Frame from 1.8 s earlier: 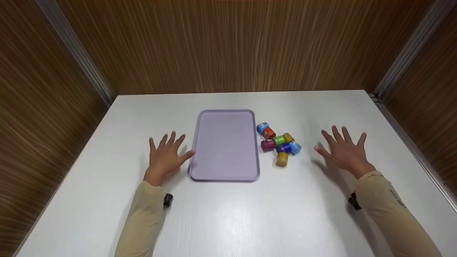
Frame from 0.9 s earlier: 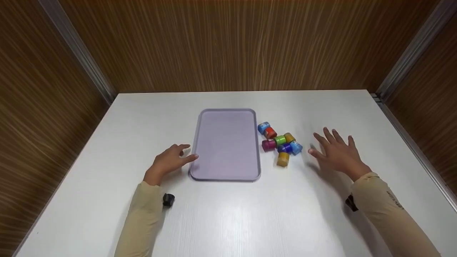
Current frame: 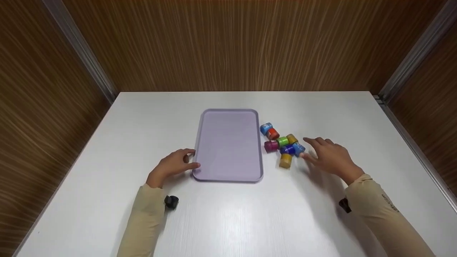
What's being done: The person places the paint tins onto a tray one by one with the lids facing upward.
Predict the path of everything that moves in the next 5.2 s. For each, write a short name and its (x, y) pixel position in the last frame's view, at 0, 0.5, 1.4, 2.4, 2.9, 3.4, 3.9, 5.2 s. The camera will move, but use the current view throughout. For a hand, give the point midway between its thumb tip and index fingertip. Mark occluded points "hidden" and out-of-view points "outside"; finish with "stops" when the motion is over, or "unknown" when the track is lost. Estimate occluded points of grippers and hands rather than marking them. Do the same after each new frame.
yellow paint tin: (286, 161) (286, 161) (286, 161) (284, 162) (284, 163) (284, 157) (277, 151) (241, 154)
right hand: (305, 145) (296, 153) (290, 161) (288, 162) (288, 162) (289, 157) (281, 152) (244, 154)

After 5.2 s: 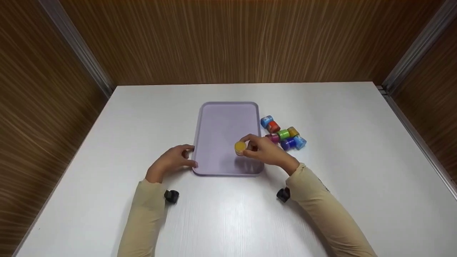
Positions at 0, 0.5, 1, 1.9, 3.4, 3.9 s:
yellow paint tin: (241, 148) (230, 148) (222, 152) (211, 160) stops
right hand: (244, 147) (235, 147) (227, 150) (215, 159) (241, 140) (278, 130)

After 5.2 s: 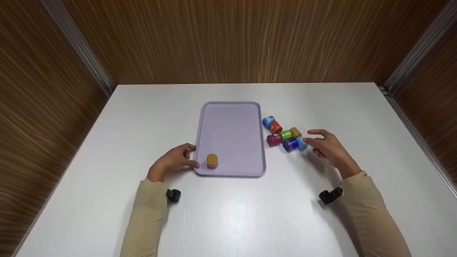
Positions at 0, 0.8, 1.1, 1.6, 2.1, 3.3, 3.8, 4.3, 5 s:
light blue paint tin: (301, 143) (301, 143) (301, 143) (302, 142) (302, 143) (301, 138) (282, 138) (264, 142) (246, 149)
right hand: (309, 134) (307, 139) (307, 140) (306, 143) (306, 144) (306, 138) (289, 140) (270, 142) (252, 148)

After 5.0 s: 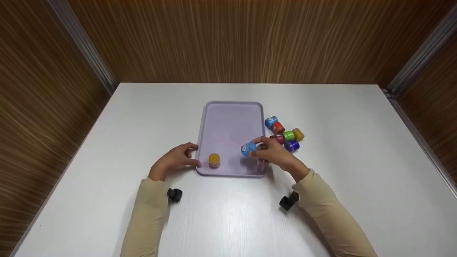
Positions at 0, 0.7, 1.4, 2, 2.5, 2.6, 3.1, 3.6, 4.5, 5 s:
light blue paint tin: (248, 149) (238, 154) (233, 159) (229, 160) stops
right hand: (254, 148) (243, 153) (237, 158) (233, 159) (234, 157) (233, 158) (233, 158) (250, 147) (287, 136) (294, 142)

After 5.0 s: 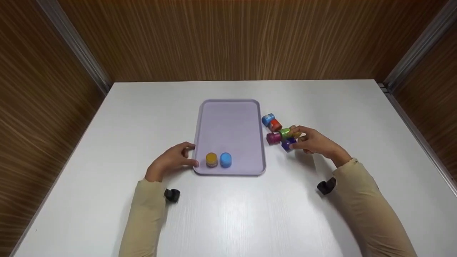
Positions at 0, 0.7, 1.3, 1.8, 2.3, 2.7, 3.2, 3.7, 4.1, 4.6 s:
dark blue paint tin: (288, 144) (290, 144) (290, 148) (289, 149) (288, 148) (286, 146) (282, 148) (276, 149) (269, 149) (258, 149)
right hand: (292, 139) (293, 144) (292, 147) (291, 148) (291, 148) (289, 146) (286, 147) (282, 150) (275, 149) (263, 150)

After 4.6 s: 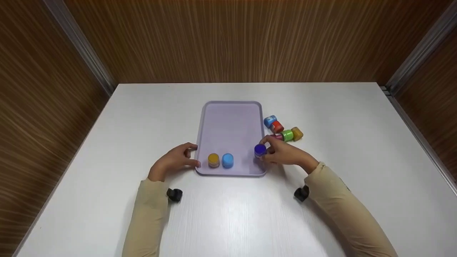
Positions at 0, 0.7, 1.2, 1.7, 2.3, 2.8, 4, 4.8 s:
dark blue paint tin: (260, 151) (248, 155) (245, 159) stops
right hand: (265, 152) (253, 156) (249, 159) (247, 161) (247, 160) (251, 156) (274, 138) (276, 138)

